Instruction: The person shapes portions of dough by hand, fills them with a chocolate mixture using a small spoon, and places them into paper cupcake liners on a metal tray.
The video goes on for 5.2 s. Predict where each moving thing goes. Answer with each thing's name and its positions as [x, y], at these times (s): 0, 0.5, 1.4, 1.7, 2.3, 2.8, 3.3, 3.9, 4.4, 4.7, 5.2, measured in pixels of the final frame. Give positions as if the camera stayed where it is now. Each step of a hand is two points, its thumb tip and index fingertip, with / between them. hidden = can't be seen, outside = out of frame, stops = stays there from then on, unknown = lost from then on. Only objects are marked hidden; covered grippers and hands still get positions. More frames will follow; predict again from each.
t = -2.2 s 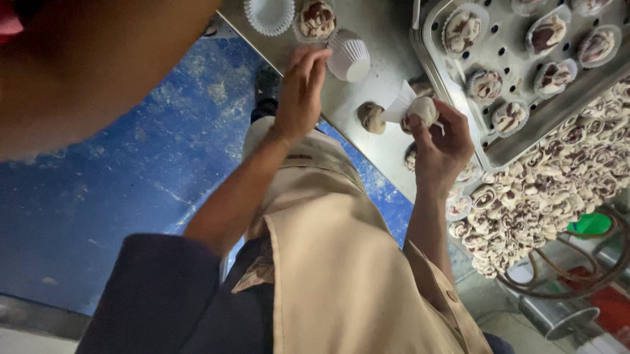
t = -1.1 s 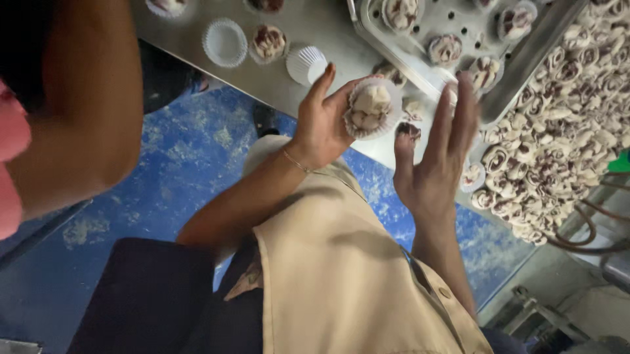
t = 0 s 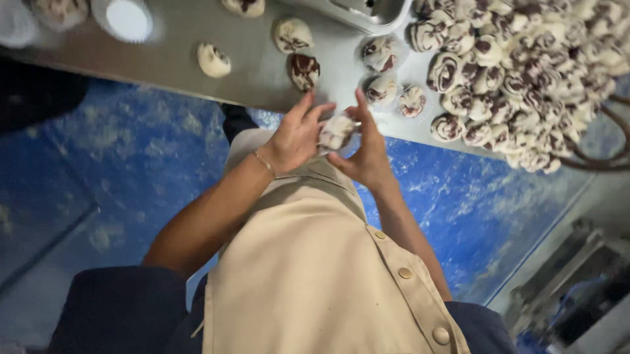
pale filled dough ball: [337, 131] [369, 73] hidden hidden hidden hidden [410, 3] [410, 3] [410, 3] hidden hidden
white paper cupcake liner: [337, 134] [368, 76] hidden hidden hidden hidden [409, 9] [409, 9] [409, 9] hidden hidden
dark marbled dough portion: [303, 71] [303, 71] [275, 62] [239, 42] outside outside outside outside outside outside outside
left hand: [308, 92]/[342, 107] [264, 101]/[281, 93] [271, 64]/[268, 29] [253, 58]/[244, 34] outside outside outside outside outside outside outside
right hand: [330, 154]/[361, 91] [346, 80]/[359, 48] [296, 56]/[288, 46] [267, 37]/[264, 24] outside outside outside outside outside outside outside

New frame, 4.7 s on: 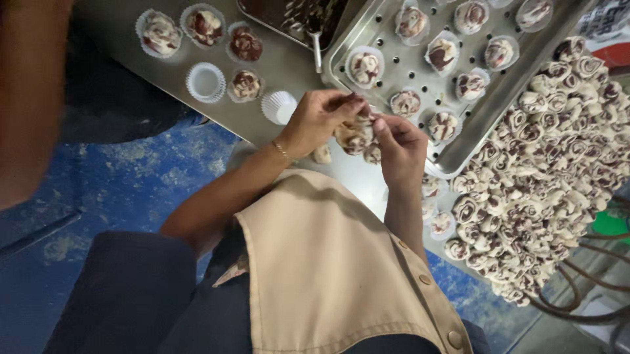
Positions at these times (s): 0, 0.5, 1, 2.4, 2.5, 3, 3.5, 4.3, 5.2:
dark marbled dough portion: [354, 126] [354, 137] [350, 105] [356, 136] [345, 125] [358, 144] [364, 131] [365, 142] [365, 133]
left hand: [359, 106]/[364, 105] [347, 142]/[361, 128] [328, 73]/[372, 68] [313, 83]/[382, 94] [327, 90]/[382, 91] [314, 95]/[383, 105] [339, 111]/[380, 107] [348, 97]/[408, 117] [333, 91]/[384, 80]
right hand: [381, 122]/[377, 115] [377, 122]/[363, 114] [354, 141]/[357, 117] [403, 154]/[409, 66] [338, 134]/[370, 57] [408, 126]/[396, 73] [391, 137]/[403, 70] [398, 138]/[434, 55] [403, 89]/[448, 50]

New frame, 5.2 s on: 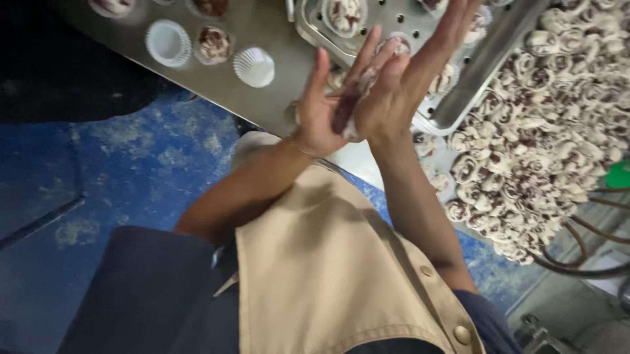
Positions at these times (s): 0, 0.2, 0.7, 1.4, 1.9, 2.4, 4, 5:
dark marbled dough portion: [352, 106] [351, 96] [361, 86] [330, 39] [253, 21] [267, 7] outside outside
small white spoon: [290, 9] [290, 9] [290, 9] [290, 9] outside outside outside outside
left hand: [315, 51]/[382, 33] [323, 31]/[403, 43] [335, 55]/[411, 12] [331, 33]/[336, 17] [254, 23]/[259, 9] [271, 12]/outside outside outside
right hand: [402, 54]/outside [411, 62]/[445, 4] [372, 83]/[387, 66] [374, 68]/[362, 55] outside outside outside outside

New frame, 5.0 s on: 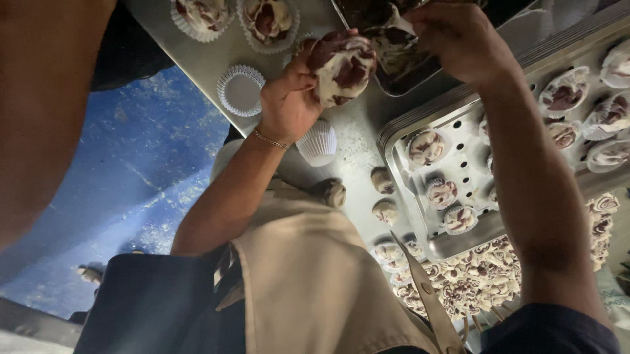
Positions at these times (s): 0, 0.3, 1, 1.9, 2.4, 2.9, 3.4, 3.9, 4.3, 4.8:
dark marbled dough portion: [343, 68] [343, 67] [340, 73] [374, 130] [365, 132] [367, 139] [373, 140] [391, 136] [372, 126] [369, 106]
small white spoon: [399, 21] [399, 23] [422, 51] [390, 176] [376, 190] [378, 197] [381, 205] [386, 207] [455, 177] [454, 45]
left hand: [309, 81]/[337, 39] [306, 76]/[341, 39] [338, 97]/[345, 59] [388, 151]/[381, 113] [378, 146]/[375, 113] [380, 154]/[382, 127] [383, 153]/[385, 123] [378, 152]/[398, 110] [374, 139]/[381, 105] [370, 116]/[380, 85]
right hand: [420, 30]/[414, 22] [423, 25]/[412, 20] [451, 61]/[439, 53] [398, 191]/[400, 177] [392, 202]/[393, 183] [398, 208]/[399, 190] [404, 218]/[405, 200] [407, 223]/[408, 202] [479, 200]/[474, 193] [478, 59]/[463, 42]

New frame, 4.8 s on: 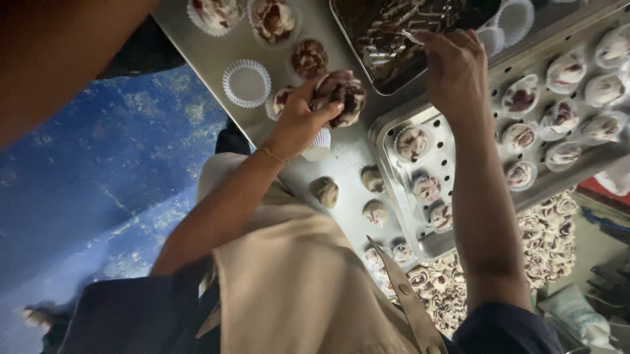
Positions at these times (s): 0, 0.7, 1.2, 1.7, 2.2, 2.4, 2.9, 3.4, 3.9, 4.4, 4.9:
dark marbled dough portion: [338, 98] [344, 72] [342, 68] [341, 66] [343, 65] [342, 65] [344, 66] [342, 69] [348, 64] [360, 84] [377, 111]
small white spoon: [411, 37] [388, 50] [413, 22] [386, 17] [390, 27] [389, 29] [391, 39] [424, 41] [393, 64] [424, 90] [416, 146]
left hand: [338, 108]/[347, 78] [339, 80]/[352, 48] [340, 77]/[352, 45] [338, 73]/[347, 39] [341, 74]/[350, 39] [339, 74]/[347, 40] [342, 75]/[351, 42] [338, 84]/[349, 48] [333, 80]/[356, 43] [379, 96]/[374, 68] [387, 126]/[387, 84]
right hand: [435, 53]/[420, 38] [414, 66]/[394, 55] [436, 39]/[423, 25] [419, 31]/[399, 19] [407, 32]/[395, 20] [408, 32]/[397, 25] [413, 51]/[404, 39] [448, 56]/[440, 51] [413, 70]/[406, 68] [456, 103]/[448, 106] [437, 162]/[438, 159]

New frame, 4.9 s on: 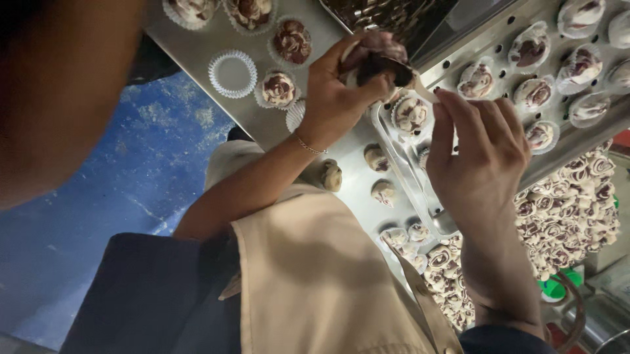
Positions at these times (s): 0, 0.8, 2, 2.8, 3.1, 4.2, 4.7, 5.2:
dark marbled dough portion: [375, 62] [364, 69] [409, 115] [420, 156] [419, 157] [423, 158] [427, 166] [434, 166]
small white spoon: [418, 86] [393, 102] hidden hidden hidden hidden hidden hidden
left hand: [388, 78]/[383, 30] [377, 78]/[375, 43] [409, 116]/[420, 89] [424, 159]/[445, 141] [421, 164]/[436, 148] [428, 161]/[451, 152] [432, 164]/[448, 159] [431, 131]/[448, 152]
right hand: [442, 99]/[443, 96] [415, 120]/[419, 117] [386, 148]/[430, 127] [418, 177]/[449, 168] [418, 179]/[435, 176] [424, 174]/[435, 171] [425, 176]/[445, 180] [425, 179]/[455, 180]

